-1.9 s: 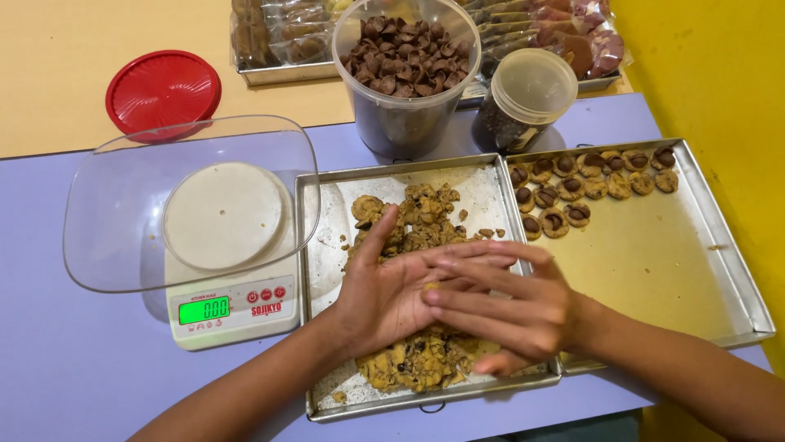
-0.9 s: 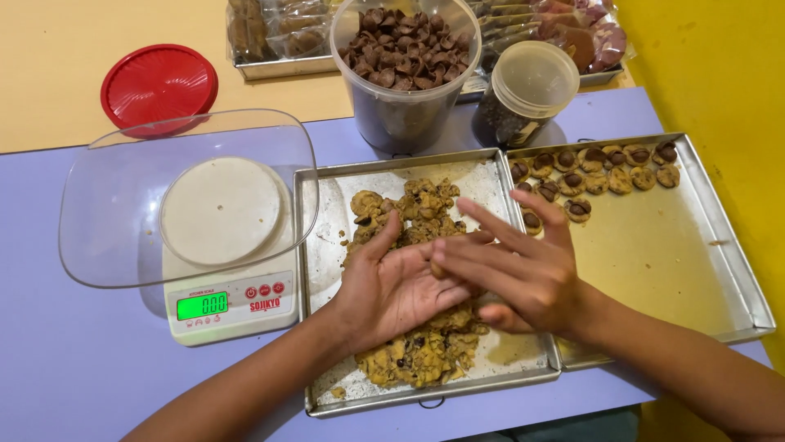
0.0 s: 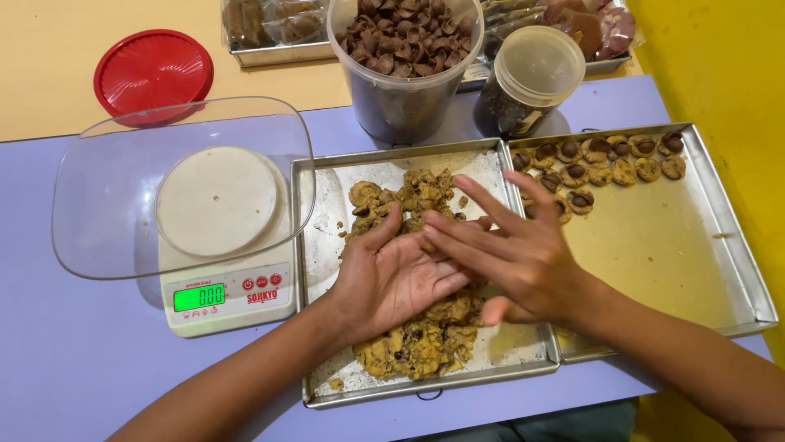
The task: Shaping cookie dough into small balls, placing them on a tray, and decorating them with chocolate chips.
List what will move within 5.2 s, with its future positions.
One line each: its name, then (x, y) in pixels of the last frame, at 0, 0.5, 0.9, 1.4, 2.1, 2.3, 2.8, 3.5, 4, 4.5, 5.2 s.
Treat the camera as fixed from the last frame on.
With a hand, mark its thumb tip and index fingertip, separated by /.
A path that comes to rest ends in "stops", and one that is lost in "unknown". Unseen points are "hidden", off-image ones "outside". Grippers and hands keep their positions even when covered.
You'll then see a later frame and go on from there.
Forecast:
small cookie dough ball: (428, 242) (408, 260) (404, 262) (399, 260) (393, 257) (391, 254) stops
left hand: (402, 200)/(478, 222) (391, 199)/(460, 212) (395, 201)/(447, 189) (371, 193)/(455, 190) (342, 179)/(448, 188) (337, 177)/(449, 182) (342, 176)/(451, 184) (346, 177)/(454, 187) (348, 179)/(453, 190) (345, 177)/(450, 188) (341, 176)/(447, 187)
right hand: (490, 347)/(423, 254) (484, 334)/(458, 220) (410, 353)/(380, 220) (361, 365)/(308, 239) (426, 170)/(420, 84) (493, 129)/(494, 105) (467, 194)/(454, 174) (469, 212)/(469, 194) (469, 207)/(477, 201) (470, 213)/(476, 203) (473, 206)/(476, 199)

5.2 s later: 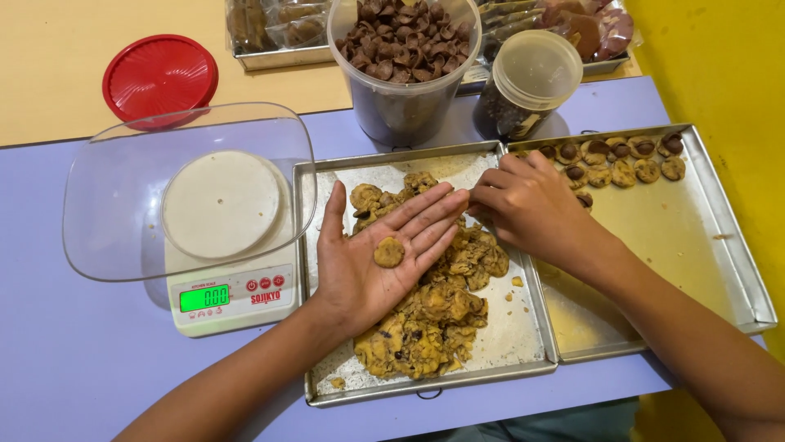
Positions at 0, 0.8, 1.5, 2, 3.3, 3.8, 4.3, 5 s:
small cookie dough ball: (389, 252) (390, 255) (390, 253) (394, 258) (399, 260) (397, 270) (407, 283) (226, 205)
left hand: (343, 178)/(447, 188) (343, 181)/(450, 193) (348, 183)/(447, 190) (355, 185)/(456, 195) (360, 187)/(449, 204) (358, 188)/(451, 201) (357, 188)/(454, 199) (370, 192)/(454, 208)
right hand: (474, 206)/(477, 198) (476, 195)/(476, 191) (478, 218)/(479, 206) (458, 255)/(433, 247) (410, 293)/(389, 273) (407, 278)/(402, 255) (419, 274)/(404, 268) (228, 202)/(229, 189)

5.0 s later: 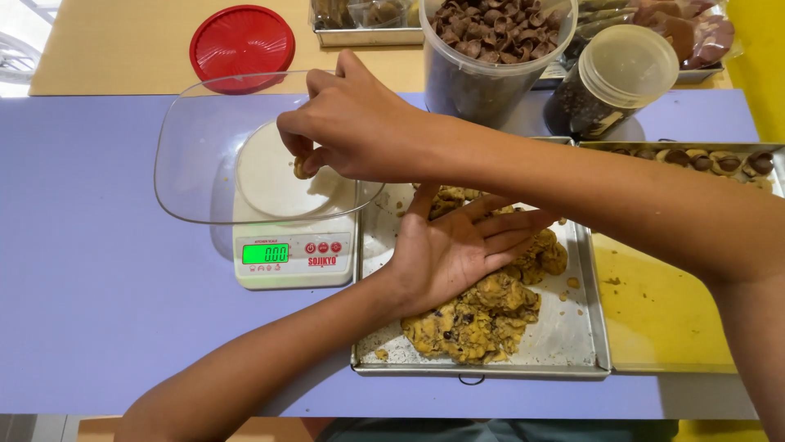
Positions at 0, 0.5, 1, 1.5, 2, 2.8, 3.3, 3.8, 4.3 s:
small cookie dough ball: (303, 166) (301, 161) (301, 163) (302, 162) (304, 147) hidden hidden (474, 244) hidden
left hand: (446, 169)/(527, 196) (447, 170)/(529, 197) (442, 170)/(527, 197) (443, 171)/(526, 196) (440, 175)/(522, 194) (429, 164)/(515, 188) (440, 168)/(527, 195) (435, 166)/(528, 189) (434, 164)/(528, 183)
right hand: (304, 164)/(309, 151) (300, 160)/(296, 134) (311, 164)/(287, 136) (324, 156)/(311, 161) (314, 154)/(295, 131) (453, 275)/(441, 242) (463, 255)/(451, 236) (483, 246)/(472, 230) (478, 254)/(475, 229)

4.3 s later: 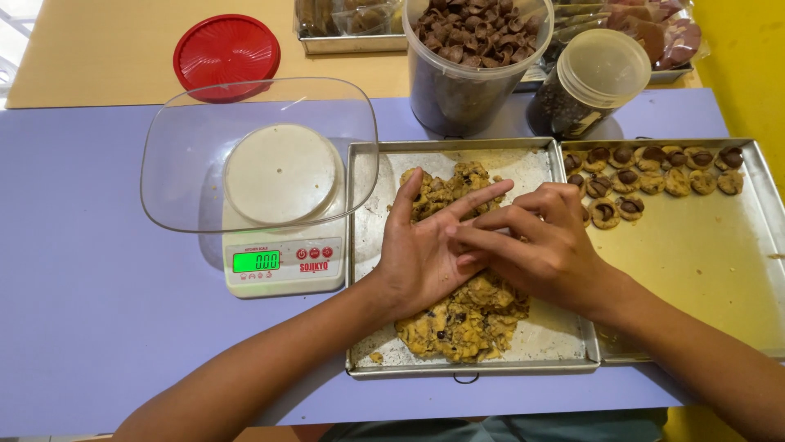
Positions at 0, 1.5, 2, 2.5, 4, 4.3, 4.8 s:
right hand: (464, 253)/(460, 229) (469, 240)/(469, 222) stops

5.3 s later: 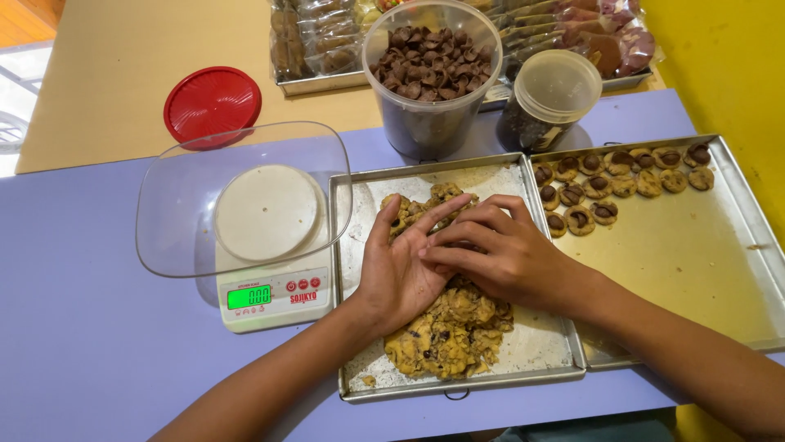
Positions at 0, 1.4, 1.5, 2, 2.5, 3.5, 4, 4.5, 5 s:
left hand: (400, 195)/(468, 197) (399, 195)/(470, 198) (400, 194)/(471, 198) (401, 195)/(471, 198) (405, 195)/(472, 199) (402, 198)/(465, 209) (397, 197)/(478, 212) (407, 201)/(488, 227) (403, 200)/(488, 222)
right hand: (444, 253)/(428, 253) (440, 254)/(439, 249) (439, 256)/(443, 251) (435, 265)/(443, 256) (437, 269)/(442, 255) (434, 279)/(417, 247) (450, 306)/(430, 273) (444, 315)/(424, 253) (454, 320)/(430, 282)

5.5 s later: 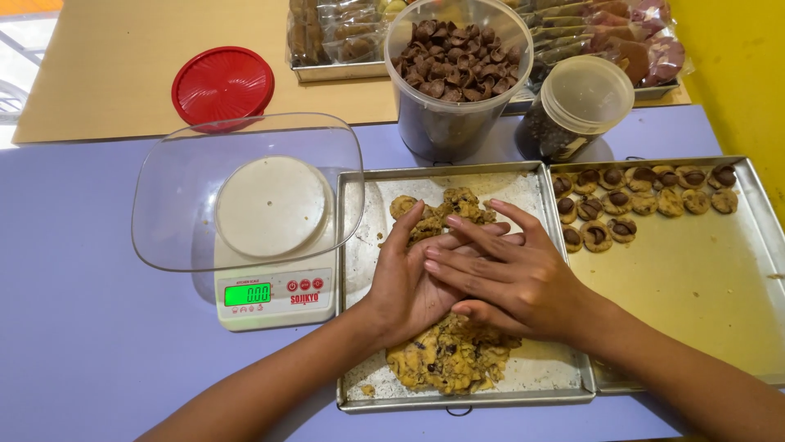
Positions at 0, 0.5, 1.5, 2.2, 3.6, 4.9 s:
left hand: (426, 204)/(502, 231) (431, 206)/(504, 229) (425, 202)/(498, 230) (413, 197)/(495, 225) (422, 202)/(502, 231) (445, 224)/(501, 227)
right hand: (455, 311)/(429, 268) (449, 303)/(425, 272) (449, 307)/(432, 262) (450, 334)/(430, 287) (458, 314)/(436, 265) (468, 346)/(441, 298)

